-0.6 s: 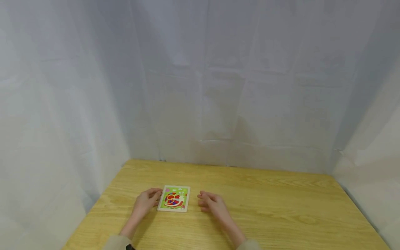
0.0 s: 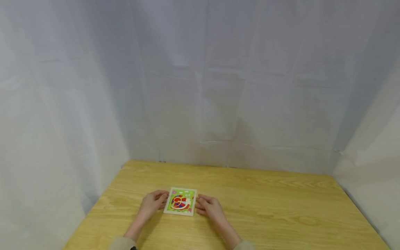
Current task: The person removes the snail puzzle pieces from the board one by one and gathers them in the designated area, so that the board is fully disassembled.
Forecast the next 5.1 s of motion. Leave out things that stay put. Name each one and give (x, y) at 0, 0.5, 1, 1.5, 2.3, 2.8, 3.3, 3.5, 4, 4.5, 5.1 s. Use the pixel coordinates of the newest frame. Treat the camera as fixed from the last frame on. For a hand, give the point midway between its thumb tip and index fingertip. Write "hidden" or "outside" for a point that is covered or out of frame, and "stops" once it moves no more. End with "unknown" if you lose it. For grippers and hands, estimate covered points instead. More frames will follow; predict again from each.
wooden snail puzzle board: (181, 201) (184, 202) (187, 204) (192, 205) (201, 207) (207, 208) (214, 208) (216, 209) (221, 211) (224, 213) (225, 215)
green and white corner puzzle piece: (190, 194) (194, 195) (196, 197) (201, 198) (210, 199) (216, 200) (222, 202) (224, 202) (229, 203) (232, 205) (233, 207)
green puzzle piece with red tab: (182, 194) (186, 195) (188, 196) (193, 197) (201, 199) (208, 199) (214, 201) (216, 201) (221, 202) (224, 205) (225, 207)
green puzzle piece with pink spot: (174, 193) (178, 194) (181, 195) (186, 196) (194, 198) (200, 199) (206, 200) (208, 200) (213, 201) (216, 204) (216, 206)
left hand: (162, 191) (166, 192) (169, 193) (173, 194) (182, 196) (188, 197) (195, 198) (197, 198) (201, 200) (204, 202) (204, 204)
right hand: (195, 194) (198, 195) (201, 196) (205, 197) (215, 199) (221, 200) (227, 201) (229, 201) (234, 202) (236, 204) (237, 207)

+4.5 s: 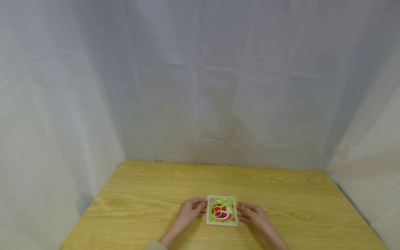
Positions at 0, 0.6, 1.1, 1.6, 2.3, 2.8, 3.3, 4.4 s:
left hand: (201, 200) (202, 202) (202, 202) (212, 204) (220, 216) stops
right hand: (234, 202) (235, 204) (236, 203) (236, 194) (230, 194) stops

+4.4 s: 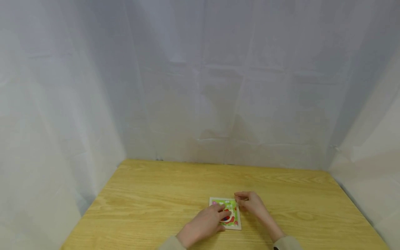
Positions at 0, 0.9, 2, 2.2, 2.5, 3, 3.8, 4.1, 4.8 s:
green and white corner puzzle piece: (233, 205) (231, 205) (233, 205) (233, 205) (234, 204) (236, 202) (253, 199) (265, 200) (284, 202)
right hand: (229, 196) (226, 204) (228, 203) (228, 202) (229, 203) (231, 196) (248, 193) (260, 195) (277, 197)

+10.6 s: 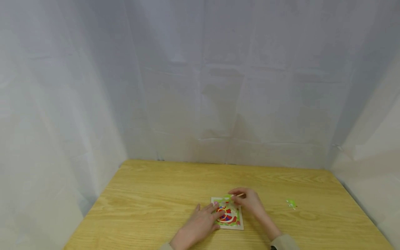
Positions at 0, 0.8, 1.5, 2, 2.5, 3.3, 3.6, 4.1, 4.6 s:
green puzzle piece with red tab: (228, 199) (240, 197) (250, 198) (265, 199) (276, 201) (276, 203) (276, 203) (276, 203) hidden
right hand: (224, 194) (235, 192) (246, 192) (260, 193) (270, 197) (270, 198) (270, 195) (260, 189) (241, 188)

